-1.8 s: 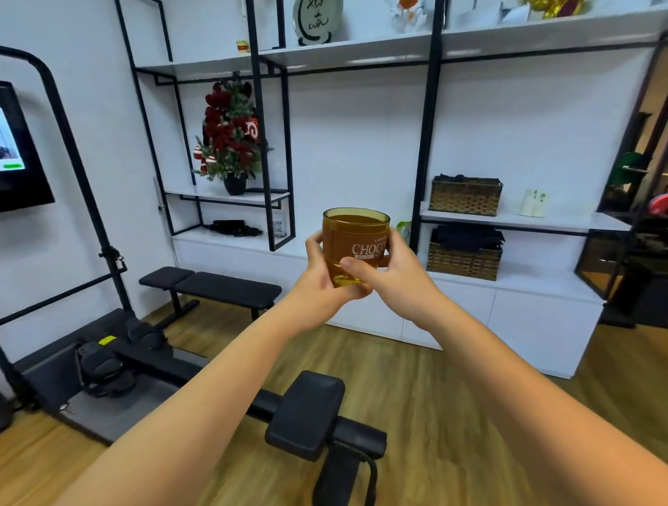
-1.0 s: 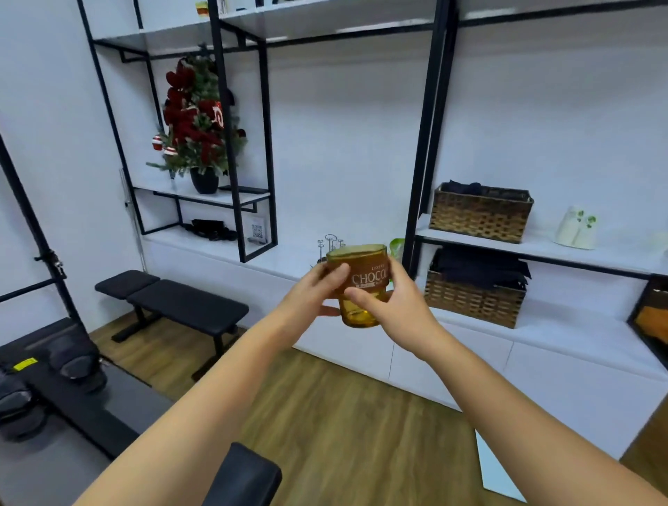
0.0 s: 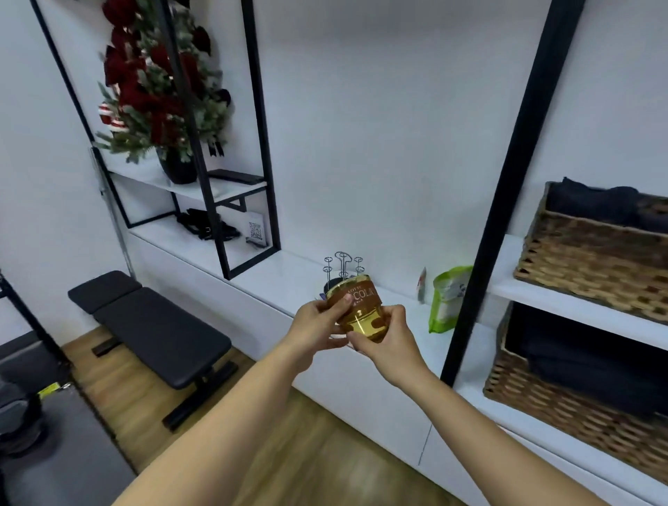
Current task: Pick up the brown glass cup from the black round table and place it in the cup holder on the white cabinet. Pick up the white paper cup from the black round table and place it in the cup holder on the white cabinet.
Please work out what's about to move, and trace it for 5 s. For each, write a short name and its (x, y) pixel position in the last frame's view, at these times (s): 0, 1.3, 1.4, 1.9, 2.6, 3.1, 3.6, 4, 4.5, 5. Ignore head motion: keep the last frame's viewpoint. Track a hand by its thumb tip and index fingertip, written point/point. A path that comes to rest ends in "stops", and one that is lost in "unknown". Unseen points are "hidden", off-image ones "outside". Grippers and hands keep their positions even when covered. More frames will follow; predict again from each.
brown glass cup: (358, 307) (347, 262) (347, 265) (346, 281) (345, 285) (344, 285) (340, 279) stops
left hand: (352, 297)/(346, 308) (345, 263)/(343, 246) (344, 267)/(341, 252) (345, 281)/(345, 274) (344, 282)/(341, 276) (342, 283)/(341, 274) (335, 268)/(335, 264) (327, 178)/(322, 167) (303, 150)/(295, 133) (272, 194)/(257, 186)
right hand: (349, 335)/(375, 315) (340, 258)/(349, 246) (338, 260)/(349, 249) (340, 274)/(350, 262) (339, 279)/(348, 265) (339, 279)/(348, 266) (339, 256)/(344, 252) (331, 186)/(342, 171) (316, 154)/(320, 140) (277, 195)/(273, 185)

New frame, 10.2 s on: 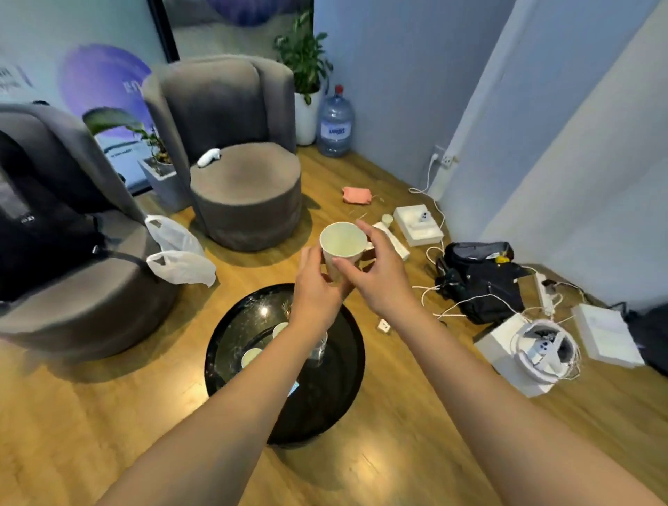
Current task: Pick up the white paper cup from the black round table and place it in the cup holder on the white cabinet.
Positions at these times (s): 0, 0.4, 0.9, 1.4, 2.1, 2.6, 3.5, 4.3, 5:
white paper cup: (343, 247) (566, 89) outside hidden hidden hidden hidden hidden hidden
left hand: (359, 271)/(340, 246) (568, 148)/(540, 81) outside unknown
right hand: (334, 256)/(357, 219) (569, 69)/(625, 19) outside unknown

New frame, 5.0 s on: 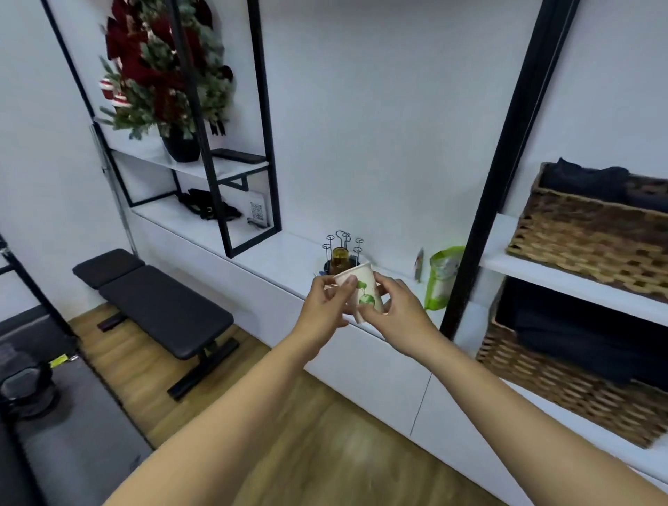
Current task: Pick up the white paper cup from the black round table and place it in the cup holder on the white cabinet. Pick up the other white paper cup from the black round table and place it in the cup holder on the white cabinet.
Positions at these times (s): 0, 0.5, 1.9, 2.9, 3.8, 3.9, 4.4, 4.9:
white paper cup: (360, 291) (316, 207) (324, 225) (326, 224) (323, 224) (323, 224) hidden hidden
left hand: (351, 275)/(345, 281) (318, 227)/(315, 208) (323, 243)/(326, 239) (325, 230)/(325, 230) (287, 155)/(280, 150) (265, 163)/(257, 157) (89, 302)/(39, 287) unknown
right hand: (359, 303)/(361, 276) (325, 242)/(332, 223) (326, 243)/(327, 236) (328, 236)/(329, 234) (286, 150)/(285, 137) (262, 157)/(260, 144) (96, 277)/(73, 255) unknown

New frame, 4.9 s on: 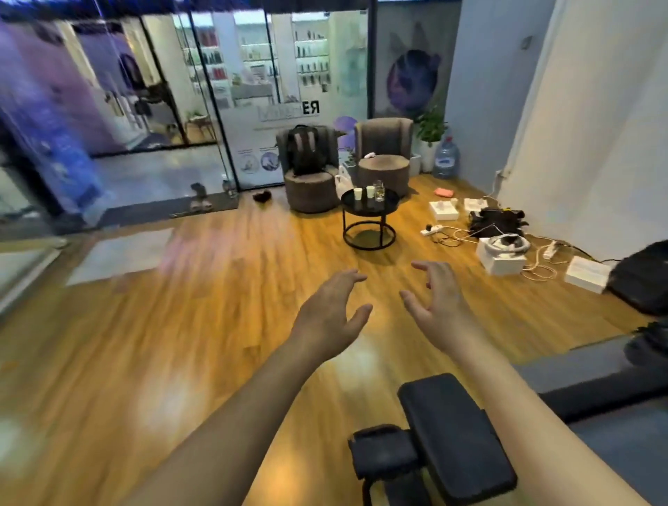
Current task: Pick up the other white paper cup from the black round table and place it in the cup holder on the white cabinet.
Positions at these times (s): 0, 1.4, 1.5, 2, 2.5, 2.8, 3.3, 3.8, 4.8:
white paper cup: (358, 194) (358, 194) (358, 194) (358, 194) (358, 194) (358, 194) (358, 194) (358, 194) (370, 122)
left hand: (370, 302)/(365, 272) (306, 158)/(306, 147) (309, 159)/(310, 148) (333, 150)/(334, 142) (344, 154)/(344, 147) (348, 162)/(348, 155) (353, 180)/(352, 174) (356, 194)/(355, 190) (368, 124)/(369, 119)
right hand: (400, 291)/(412, 261) (311, 156)/(318, 148) (313, 157)/(320, 148) (337, 144)/(343, 139) (347, 146)/(352, 142) (350, 154)/(354, 150) (355, 172)/(359, 169) (355, 190)/(363, 186) (364, 118)/(373, 113)

